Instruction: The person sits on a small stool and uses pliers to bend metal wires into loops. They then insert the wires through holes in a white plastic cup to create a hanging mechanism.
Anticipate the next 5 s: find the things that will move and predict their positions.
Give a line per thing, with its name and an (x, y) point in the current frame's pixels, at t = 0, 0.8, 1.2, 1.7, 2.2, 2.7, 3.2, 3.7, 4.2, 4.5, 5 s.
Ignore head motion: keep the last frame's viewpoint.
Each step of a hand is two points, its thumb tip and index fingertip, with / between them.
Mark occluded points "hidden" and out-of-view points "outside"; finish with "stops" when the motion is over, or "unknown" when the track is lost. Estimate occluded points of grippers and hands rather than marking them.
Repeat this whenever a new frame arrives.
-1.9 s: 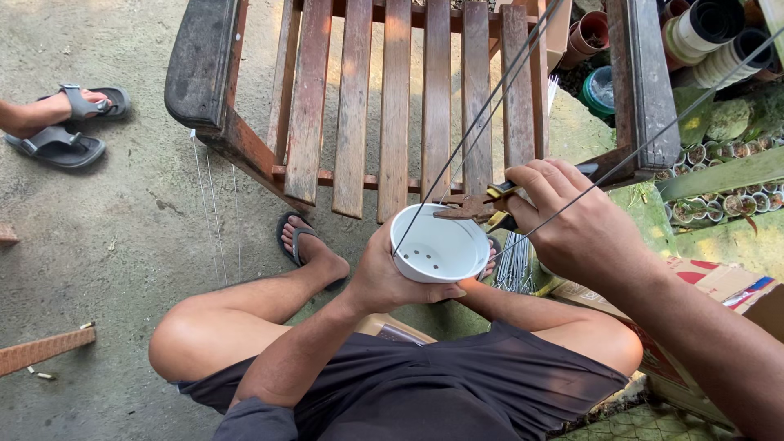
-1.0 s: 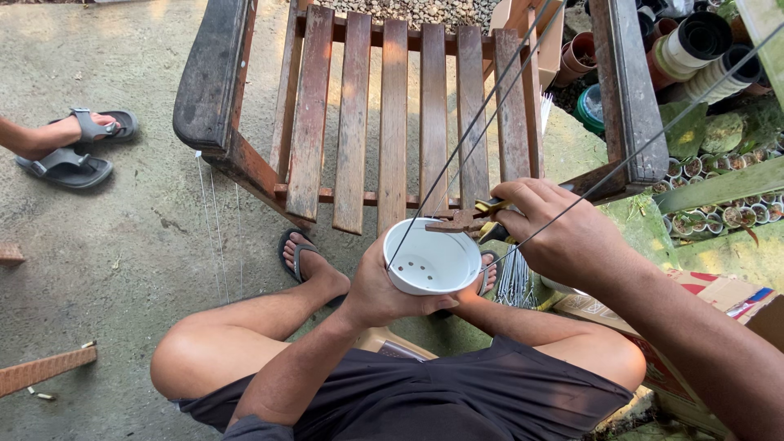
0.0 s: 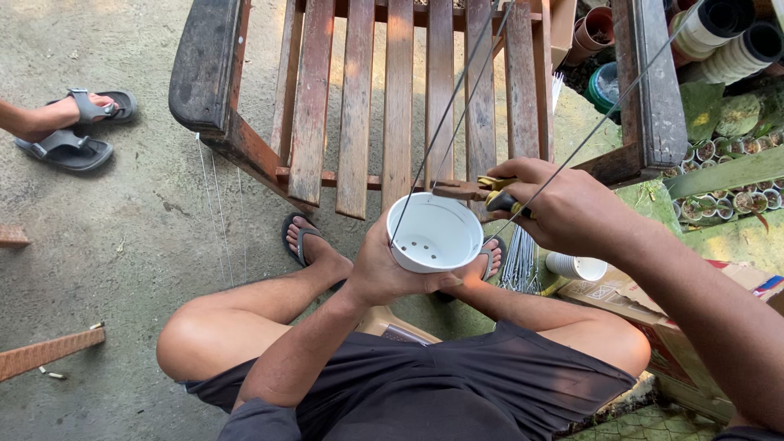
white plastic cup with wire hanger: (434, 233) (437, 234) (436, 234) (436, 236) (437, 241) (440, 235) (454, 218) (462, 202) (447, 204) (446, 204) (433, 212)
pliers with yellow and black handles: (484, 194) (482, 191) (480, 191) (481, 192) (484, 198) (488, 194) (511, 157) (534, 169) (532, 200) (528, 207) (522, 216)
left hand: (450, 284)/(432, 205) (454, 285)/(431, 199) (453, 284)/(430, 201) (451, 283)/(433, 203) (453, 291)/(435, 209) (452, 285)/(436, 202) (460, 267)/(437, 188) (458, 239)/(428, 166) (473, 256)/(427, 170) (468, 249)/(436, 179) (454, 259)/(429, 188)
right hand: (512, 217)/(507, 201) (529, 199)/(513, 182) (526, 200)/(519, 191) (529, 195)/(522, 190) (534, 204)/(529, 198) (521, 210)/(523, 203) (505, 173)/(467, 177) (517, 174)/(491, 165) (501, 208)/(490, 190) (495, 214)/(488, 194) (488, 230)/(484, 212)

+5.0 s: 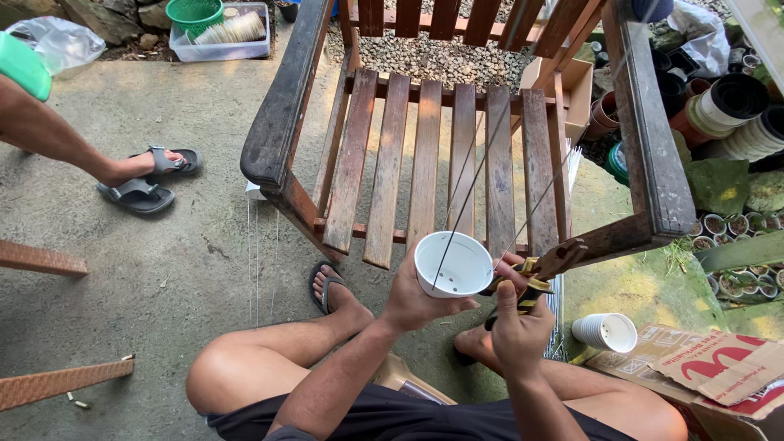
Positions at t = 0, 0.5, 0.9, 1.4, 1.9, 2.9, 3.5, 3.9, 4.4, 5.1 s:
white plastic cup with wire hanger: (453, 265) (445, 283) (447, 286) (447, 282) (449, 280) (453, 283) stops
pliers with yellow and black handles: (537, 273) (547, 248) (522, 233) (513, 240) (511, 235) (503, 239) (501, 244) (499, 247) (502, 249) (503, 256)
left hand: (471, 309)/(450, 243) (455, 333)/(446, 256) stops
right hand: (504, 285)/(500, 268) (552, 270)/(551, 259) (560, 254)/(538, 234) (559, 247)/(538, 239) (558, 236)/(540, 229) (544, 244)/(531, 230) (541, 252)/(530, 239) (542, 256)/(531, 244) (544, 261)/(534, 249) (545, 270)/(536, 258)

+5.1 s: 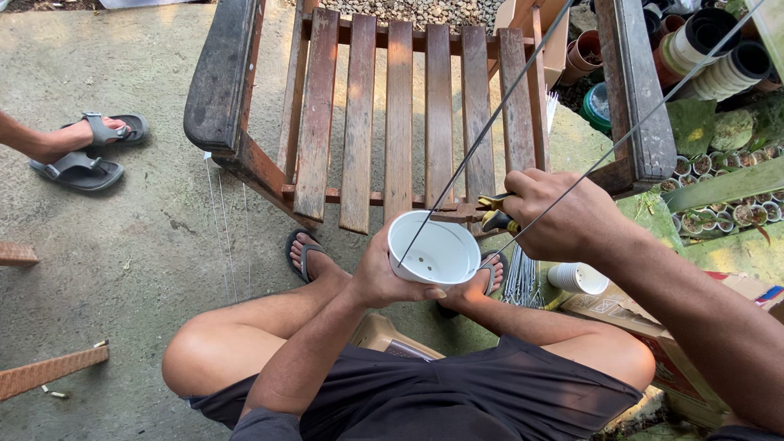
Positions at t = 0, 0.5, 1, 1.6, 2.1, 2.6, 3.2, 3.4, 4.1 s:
white plastic cup with wire hanger: (434, 249) (422, 228) (431, 201) (456, 212) (411, 180) (416, 182) (462, 213) (477, 212) (472, 211)
pliers with yellow and black handles: (485, 212) (510, 183) (419, 266) (325, 282) (365, 378) (429, 426) (523, 188) (525, 153) (547, 210)
left hand: (439, 297)/(430, 218) (431, 274)/(418, 202) (441, 252)/(421, 174) (468, 265)/(447, 181) (427, 237)/(399, 151) (431, 238)/(404, 152) (458, 271)/(452, 176) (474, 274)/(470, 178) (475, 267)/(421, 176)
right hand: (528, 224)/(519, 212) (514, 210)/(518, 208) (403, 281)/(408, 281) (300, 301)/(299, 298) (371, 396)/(359, 386) outside/(434, 440) (508, 206)/(486, 206) (535, 187)/(485, 171) (524, 228)/(503, 204)

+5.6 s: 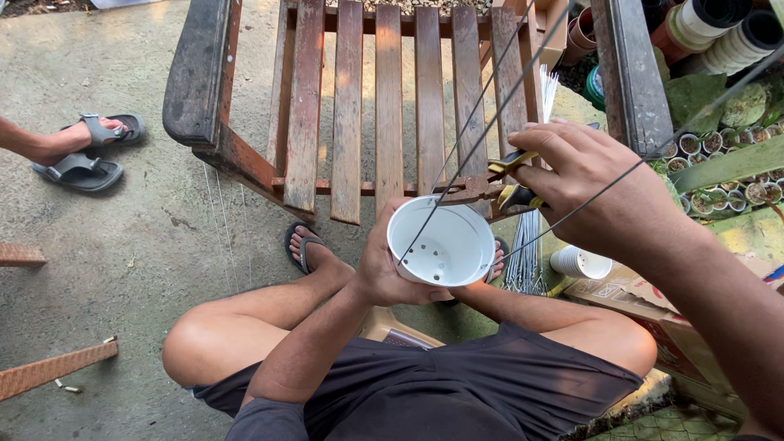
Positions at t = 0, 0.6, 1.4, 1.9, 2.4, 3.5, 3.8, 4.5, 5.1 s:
white plastic cup with wire hanger: (440, 243) (439, 246) (445, 253) (439, 237) (432, 234) (423, 278) (431, 289) (446, 325) (419, 304)
pliers with yellow and black handles: (497, 183) (488, 189) (496, 203) (496, 185) (543, 152) (550, 118) (536, 168) (453, 265) (487, 163)
left hand: (442, 295)/(428, 206) (443, 300)/(428, 210) (442, 308)/(436, 216) (435, 288)/(430, 202) (442, 275)/(427, 197) (455, 299)/(408, 233) (440, 286)/(398, 216) (433, 94)/(440, 43) (429, 166)/(482, 158)
right hand: (550, 189)/(525, 173) (530, 190)/(529, 183) (533, 213)/(533, 200) (534, 191)/(524, 181) (524, 181)/(513, 174) (511, 150)/(505, 149) (500, 196)/(499, 197) (428, 278)/(430, 275) (471, 170)/(494, 159)

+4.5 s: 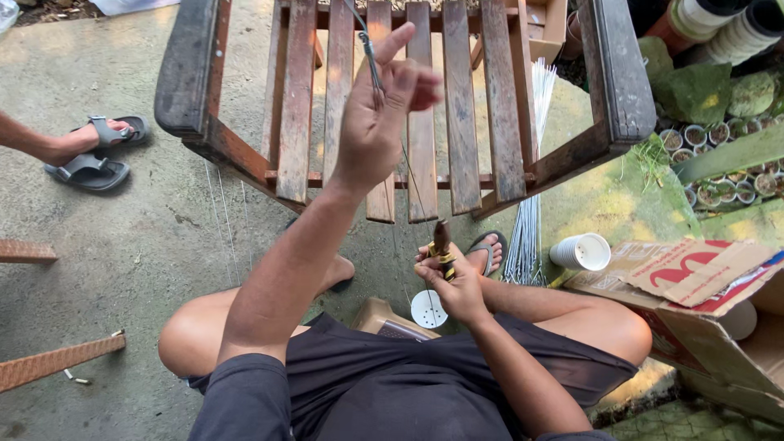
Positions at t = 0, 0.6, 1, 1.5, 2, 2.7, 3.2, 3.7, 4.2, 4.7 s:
white plastic cup with wire hanger: (429, 309) (389, 281) (385, 278) (396, 272) (390, 282) (488, 323) (551, 415) (617, 416) (672, 417) (697, 428)
pliers with yellow and black handles: (442, 254) (475, 152) (493, 162) stops
left hand: (403, 76)/(411, 28) (397, 146)/(453, 139) (428, 157)/(464, 173) (446, 185)/(468, 183) (500, 154)/(544, 144) (681, 190)/(712, 97) outside (755, 415)/outside (706, 388)/(734, 371) (691, 369)/(719, 361)
right hand: (417, 266)/(418, 263) (459, 159)/(481, 148) (498, 122)/(485, 114) (521, 114)/(516, 116) (465, 242)/(469, 199) outside outside unknown

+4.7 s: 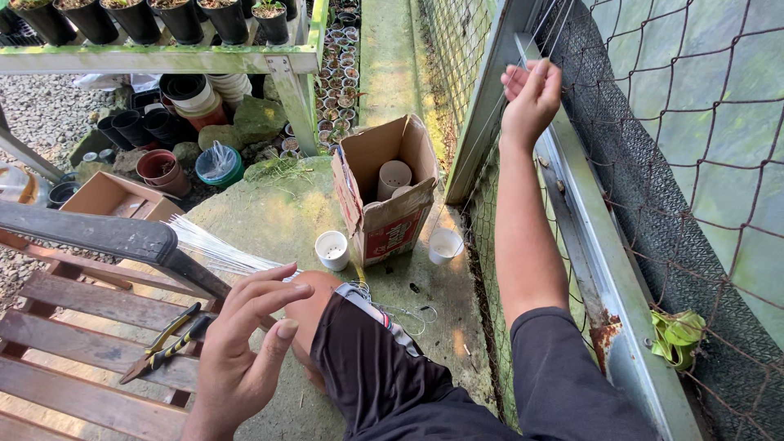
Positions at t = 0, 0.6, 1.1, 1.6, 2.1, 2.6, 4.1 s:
white plastic cup with wire hanger: (445, 246) (453, 249) (423, 256) (429, 260) stops
left hand: (297, 318)/(302, 290) (303, 313)/(311, 289) (342, 308)/(347, 282) (314, 339)/(318, 313) outside outside outside
right hand: (553, 42)/(534, 45) (564, 77)/(548, 74) (556, 95)/(541, 93) (520, 134)/(555, 118) outside outside outside

